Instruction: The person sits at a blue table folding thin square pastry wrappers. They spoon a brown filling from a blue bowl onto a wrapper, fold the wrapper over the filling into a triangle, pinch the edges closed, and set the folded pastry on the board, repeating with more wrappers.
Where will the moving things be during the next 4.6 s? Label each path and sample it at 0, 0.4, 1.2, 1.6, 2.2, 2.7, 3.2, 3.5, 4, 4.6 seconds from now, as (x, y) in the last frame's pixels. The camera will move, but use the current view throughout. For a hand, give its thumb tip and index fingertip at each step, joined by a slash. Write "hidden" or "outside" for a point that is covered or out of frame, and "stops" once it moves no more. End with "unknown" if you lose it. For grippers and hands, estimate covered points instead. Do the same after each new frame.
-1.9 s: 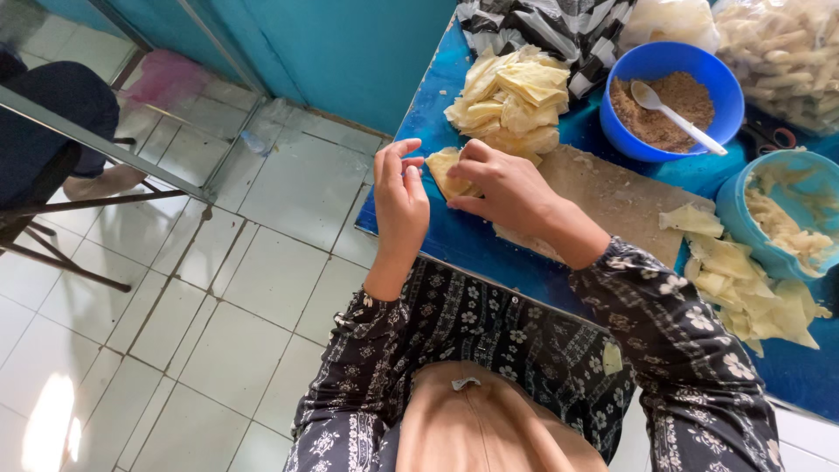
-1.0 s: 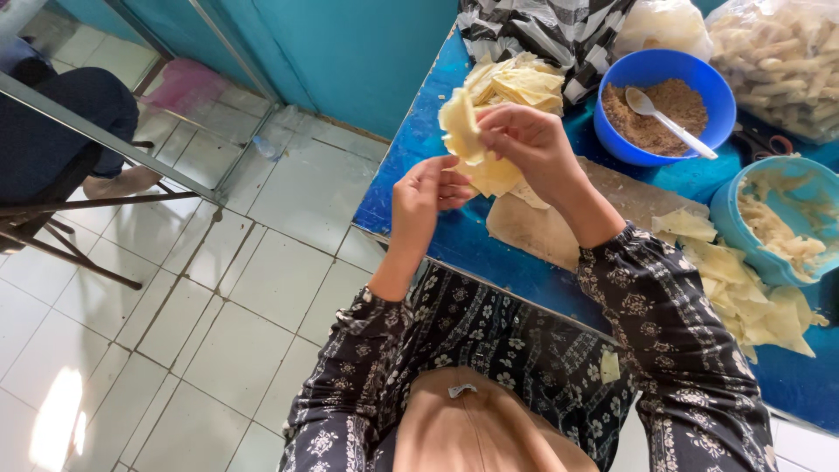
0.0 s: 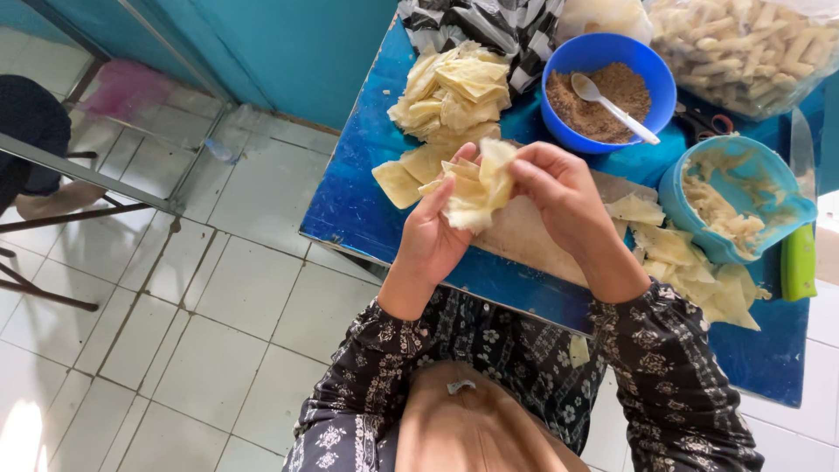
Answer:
thin square pastry wrapper: (472, 194) (455, 204) (527, 223) (535, 223) (545, 229) (531, 236) (579, 232) (658, 247) (675, 263) (549, 214)
left hand: (447, 174)/(472, 145) (428, 172)/(468, 148) (486, 187)/(550, 169) (522, 208)/(551, 186) (504, 204)/(555, 184) (513, 216)/(550, 188) (529, 210)/(536, 196) (630, 221)/(639, 209) (645, 262)/(645, 250) (538, 223)/(530, 215)
right hand: (518, 165)/(507, 166) (616, 152)/(609, 134) (527, 244)/(535, 230) (624, 222)/(610, 214) (625, 245)/(625, 233) (550, 237)/(556, 224) (589, 239)/(586, 217) (751, 248)/(750, 244) (651, 239)/(651, 226) (552, 239)/(550, 231)

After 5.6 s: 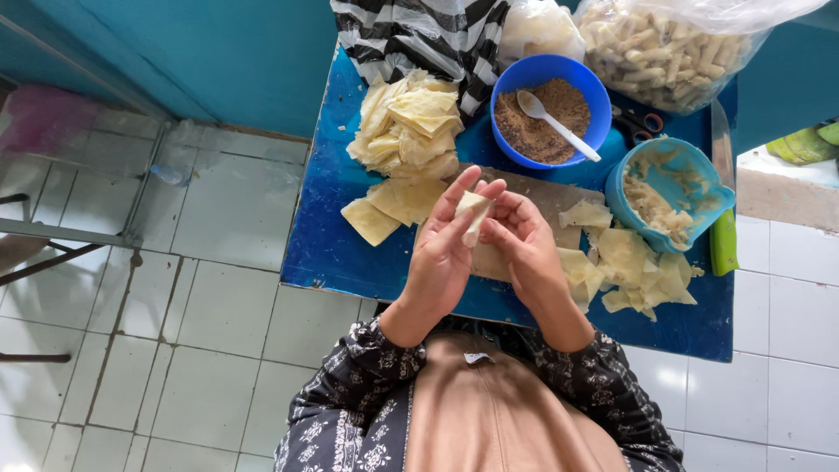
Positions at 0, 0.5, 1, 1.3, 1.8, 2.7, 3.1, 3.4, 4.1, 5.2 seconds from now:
thin square pastry wrapper: (472, 216) (491, 235) (493, 217) stops
thin square pastry wrapper: (408, 198) (408, 198) (408, 198) (408, 198) (407, 205) (407, 219) (470, 245) (513, 250) (534, 263) (489, 265)
left hand: (466, 209)/(475, 170) (475, 233)/(459, 186) (474, 229)/(482, 207) (438, 238)/(446, 211) (342, 217)/(344, 204) (370, 207)/(412, 177) (451, 226)/(486, 204) (492, 225)/(533, 210) (527, 243)/(557, 228) (488, 261)/(493, 250)
right hand: (487, 224)/(488, 203) (508, 232)/(509, 221) (508, 223)/(512, 216) (483, 218)/(484, 210) (379, 192)/(382, 192) (399, 228)/(402, 210) (492, 234)/(493, 226) (641, 250)/(654, 249) (567, 265)/(565, 257) (539, 265)/(530, 243)

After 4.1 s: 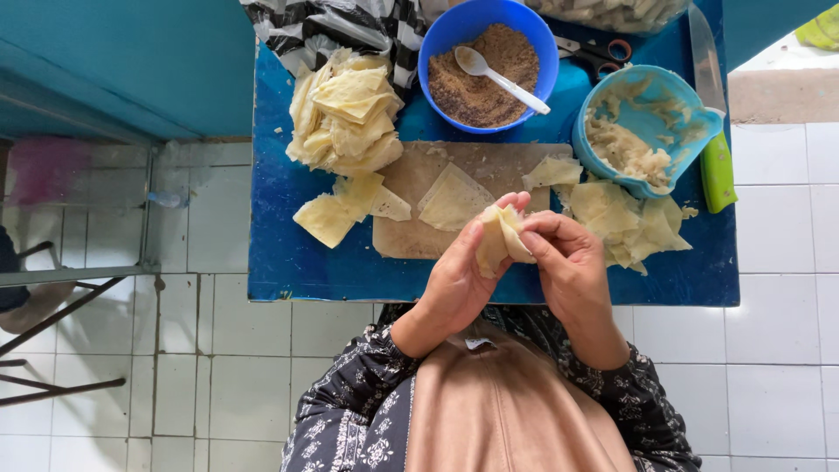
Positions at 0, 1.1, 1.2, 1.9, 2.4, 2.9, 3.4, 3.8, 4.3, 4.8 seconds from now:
thin square pastry wrapper: (501, 237) (454, 245) (452, 247) (391, 223) (440, 234) (409, 226) (433, 243) (444, 248) (378, 229) (462, 268)
left hand: (477, 223)/(513, 197) (446, 246)/(453, 232) (447, 244)/(453, 230) (350, 212)/(392, 186) (400, 227)/(443, 188) (379, 219)/(403, 194) (430, 246)/(434, 227) (431, 251)/(424, 237) (372, 229)/(383, 216) (433, 261)/(428, 247)
right hand: (530, 236)/(527, 228) (499, 242)/(486, 220) (486, 234)/(477, 218) (464, 207)/(459, 190) (440, 244)/(441, 228) (510, 210)/(504, 203) (473, 254)/(461, 227) (472, 240)/(473, 232) (457, 219)/(456, 204) (474, 261)/(478, 248)

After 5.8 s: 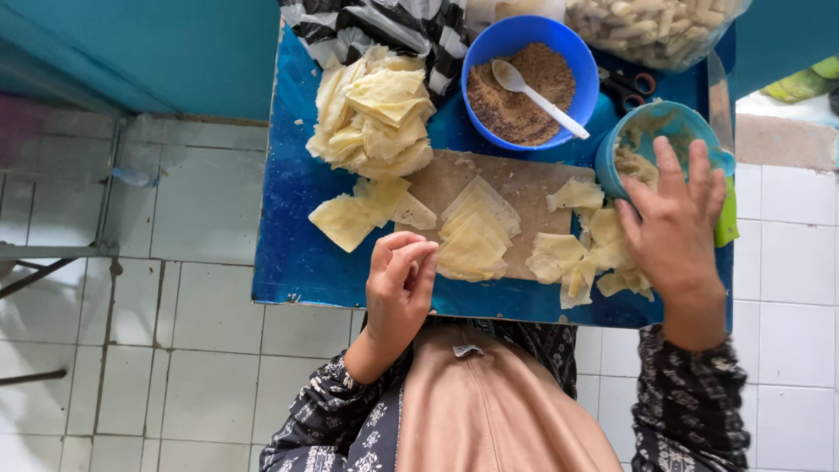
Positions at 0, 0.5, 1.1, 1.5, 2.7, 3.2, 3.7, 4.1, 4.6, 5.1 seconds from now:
left hand: (435, 255)/(432, 245) (435, 254)/(432, 245) (453, 270)/(456, 247) (445, 270)/(450, 243) (447, 239)/(453, 203) (448, 240)/(454, 205) (446, 240)/(452, 204) (446, 241)/(452, 205) (446, 241)/(450, 206) (445, 236)/(451, 198)
right hand: (621, 205)/(624, 186) (623, 208)/(644, 198) (513, 255)/(459, 229) (508, 241)/(491, 211) (512, 234)/(475, 201) (536, 217)/(497, 189) (513, 210)/(468, 183) (533, 198)/(484, 165) (526, 197)/(483, 170) (640, 234)/(637, 187)

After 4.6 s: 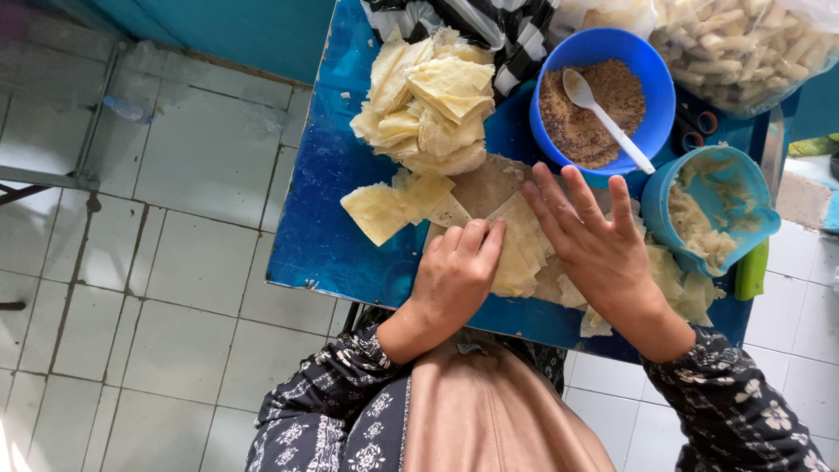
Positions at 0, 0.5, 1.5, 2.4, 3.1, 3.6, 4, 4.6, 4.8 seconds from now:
white plastic spoon: (606, 121) (606, 121) (606, 121) (606, 121) (606, 121) (606, 121) (606, 121) (619, 80) (619, 88)
thin square pastry wrapper: (518, 258) (518, 258) (518, 258) (510, 263) (591, 285) stops
pile of torn wrapper scraps: (680, 288) (680, 288) (715, 332) (685, 310) stops
left hand: (488, 252)/(500, 217) (486, 247)/(503, 209) (477, 243)/(496, 209) (499, 240)/(488, 234) (531, 283)/(527, 274) (566, 303)/(554, 299) (563, 288)/(558, 284) (581, 282)/(574, 275) (581, 280)/(568, 272)
right hand: (576, 220)/(536, 184) (679, 277)/(687, 230) (622, 245)/(617, 203) (531, 290)/(557, 229) (603, 304)/(628, 259) (675, 256)/(679, 236) (677, 172)/(702, 148) (643, 74)/(632, 74) (660, 71)/(640, 76)

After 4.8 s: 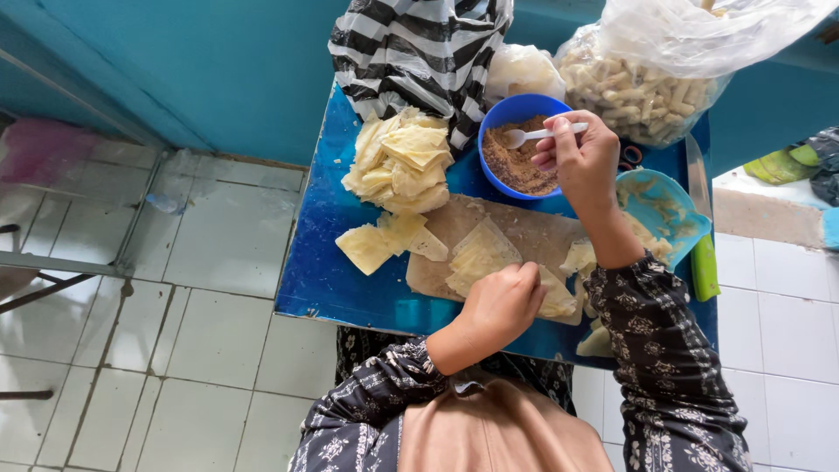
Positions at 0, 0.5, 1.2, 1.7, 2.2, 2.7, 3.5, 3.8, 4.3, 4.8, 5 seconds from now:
white plastic spoon: (541, 134) (609, 157) (588, 320) (612, 273) (551, 145) stops
thin square pastry wrapper: (556, 295) (556, 295) (539, 291) (544, 293) (544, 291) (537, 289) (530, 285) stops
left hand: (541, 288)/(530, 283) (527, 297)/(530, 277) (517, 294)/(519, 271) (528, 295)/(530, 267) (532, 301)/(527, 295) (532, 300)/(526, 292) (527, 302)/(531, 279) (519, 310)/(526, 296) (532, 297)/(521, 295) (518, 307)/(523, 294) (521, 302)/(521, 292)
right hand: (563, 117)/(552, 123) (654, 146)/(636, 147) (617, 332)/(604, 323) (659, 274)/(635, 276) (587, 174)/(604, 152) (560, 297)/(567, 295) (542, 302)/(543, 292) (549, 320)/(543, 299) (545, 297)/(542, 288) (543, 297)/(547, 291) (540, 307)/(545, 293)

